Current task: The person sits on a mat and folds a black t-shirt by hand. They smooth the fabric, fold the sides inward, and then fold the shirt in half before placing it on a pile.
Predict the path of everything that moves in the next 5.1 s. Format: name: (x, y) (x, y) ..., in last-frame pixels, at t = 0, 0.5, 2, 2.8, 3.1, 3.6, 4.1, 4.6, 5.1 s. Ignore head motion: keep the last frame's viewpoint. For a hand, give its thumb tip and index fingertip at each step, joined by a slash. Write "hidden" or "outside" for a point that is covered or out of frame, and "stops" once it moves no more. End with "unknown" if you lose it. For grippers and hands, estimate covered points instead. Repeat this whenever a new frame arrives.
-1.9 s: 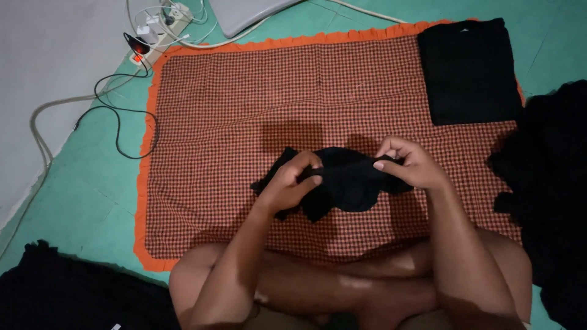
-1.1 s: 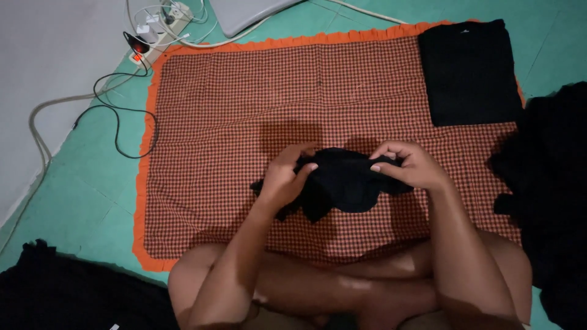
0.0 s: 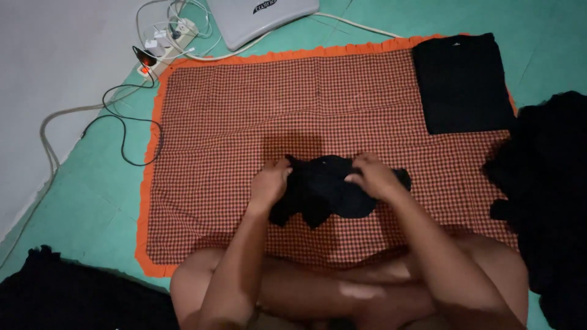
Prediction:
black t-shirt: (328, 188) (326, 189) (326, 155) (272, 149) (277, 153) (280, 156) (274, 153) (270, 153) (268, 153)
left hand: (291, 171)/(287, 166) (300, 170)/(298, 167) (275, 189)/(279, 177) (212, 184)/(209, 190) (209, 196)/(207, 197) (210, 184)/(207, 189) (197, 173)/(201, 181) (196, 175)/(196, 180) (192, 169)/(192, 172)
right hand: (349, 178)/(353, 170) (359, 185)/(354, 172) (303, 50)/(291, 46) (205, 80)/(205, 81) (203, 97)/(192, 91) (220, 119)/(217, 120) (215, 125)/(213, 122) (205, 120)/(202, 118) (200, 113)/(203, 111)

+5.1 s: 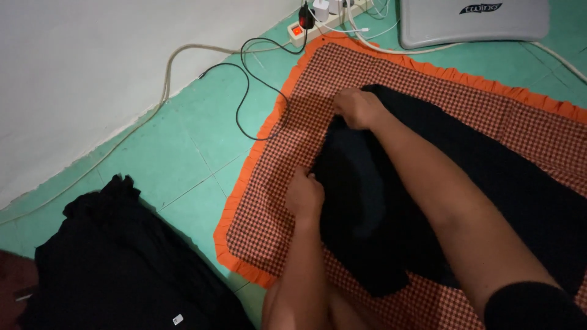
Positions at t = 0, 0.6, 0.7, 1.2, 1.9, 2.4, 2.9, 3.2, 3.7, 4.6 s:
black t-shirt: (404, 197) (446, 197) (431, 198) (438, 203) (438, 209) (440, 217) (434, 225) (439, 230) (446, 227) (455, 218)
left hand: (310, 176)/(308, 178) (323, 186)/(305, 182) (323, 193)/(303, 189) (330, 217)/(320, 214) (295, 191)/(293, 201) (294, 215)/(278, 212) (278, 221)/(269, 217) (287, 219)/(277, 218) (407, 158)/(417, 139) (389, 89)/(389, 78)
right hand: (337, 110)/(340, 109) (389, 173)/(385, 163) (437, 203)/(436, 192) (541, 309)/(558, 314) (565, 315)/(565, 305) (561, 320)/(570, 308) outside (554, 329)/(554, 326) outside outside

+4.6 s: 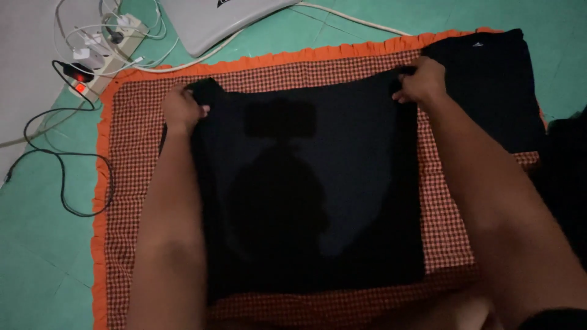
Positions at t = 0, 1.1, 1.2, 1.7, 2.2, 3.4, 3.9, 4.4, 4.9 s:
black t-shirt: (307, 188) (300, 189) (300, 188) (288, 186) (282, 196) (288, 204) (284, 194) (284, 192) (284, 197)
left hand: (199, 102)/(193, 92) (173, 92)/(165, 92) (173, 93)/(162, 92) (163, 126)/(151, 130) (238, 216)/(221, 217) (246, 293)/(238, 285) (210, 242)/(172, 233) (152, 244)/(145, 239) (143, 234)/(140, 231)
right hand: (402, 77)/(404, 69) (397, 89)/(394, 81) (389, 98)/(396, 70) (349, 174)/(370, 139) (396, 216)/(426, 197) (389, 260)/(396, 237) (359, 270)/(385, 220) (363, 267)/(387, 216) (362, 247)/(375, 199)

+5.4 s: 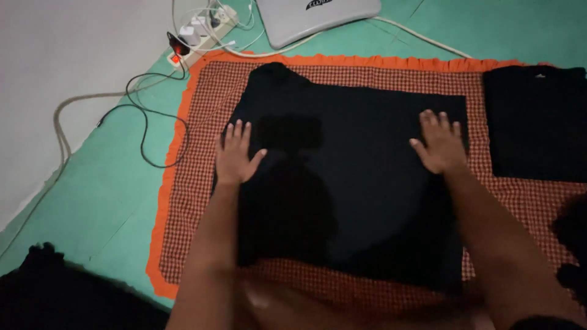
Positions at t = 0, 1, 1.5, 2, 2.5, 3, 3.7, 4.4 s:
left hand: (265, 150)/(249, 125) (236, 92)/(225, 94) (323, 123)/(308, 96) (326, 126)/(308, 97) (314, 135)/(300, 107) (273, 135)/(254, 108) (298, 147)/(275, 119) (294, 148)/(274, 120)
right hand: (412, 140)/(422, 114) (404, 135)/(416, 109) (436, 116)/(460, 92) (417, 130)/(428, 103) (396, 148)/(412, 117) (394, 142)/(418, 112) (408, 107)/(429, 78) (396, 148)/(415, 115)

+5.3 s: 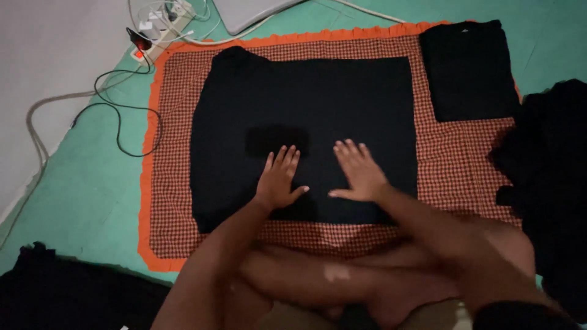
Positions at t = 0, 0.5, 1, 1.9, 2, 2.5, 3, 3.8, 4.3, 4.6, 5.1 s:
left hand: (309, 190)/(298, 152) (312, 191)/(299, 152) (284, 175)/(257, 144) (201, 193)/(191, 199) (202, 194)/(196, 198) (194, 200)/(186, 212) (218, 191)/(186, 176) (259, 226)/(250, 209) (282, 227)/(269, 216) (277, 224)/(263, 212) (268, 220)/(265, 216)
right hand: (330, 198)/(335, 148) (416, 219)/(403, 155) (349, 215)/(359, 153) (350, 213)/(359, 152) (349, 212)/(358, 152) (347, 213)/(357, 153) (347, 212)/(356, 153) (383, 226)/(397, 157) (365, 194)/(372, 188) (420, 212)/(419, 212) (337, 225)/(334, 203)

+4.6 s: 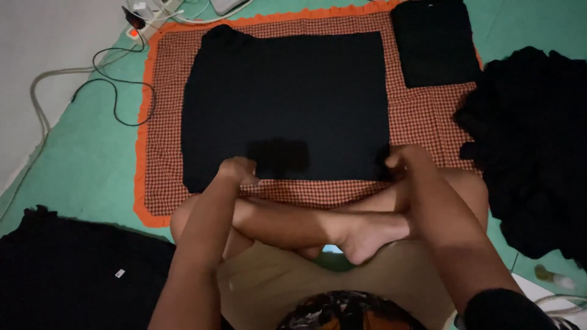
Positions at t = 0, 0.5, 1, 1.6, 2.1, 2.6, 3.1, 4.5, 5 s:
black t-shirt: (286, 108) (284, 110) (284, 111) (286, 109) (284, 108) (286, 105) (288, 98) (287, 85) (286, 84)
left hand: (262, 183)/(250, 175) (254, 179)/(252, 177) (256, 176)/(251, 176) (257, 177)/(251, 176) (253, 176)/(247, 175) (228, 161)/(225, 166) (194, 146)/(195, 149) (195, 108)/(198, 98) (197, 103)/(200, 92)
right hand: (394, 170)/(394, 172) (316, 181)/(314, 162) (318, 184)/(310, 168) (335, 164)/(335, 163) (376, 171)/(378, 163) (375, 172)/(381, 164) (380, 149)/(381, 147) (384, 113)/(372, 113) (384, 108)/(372, 106)

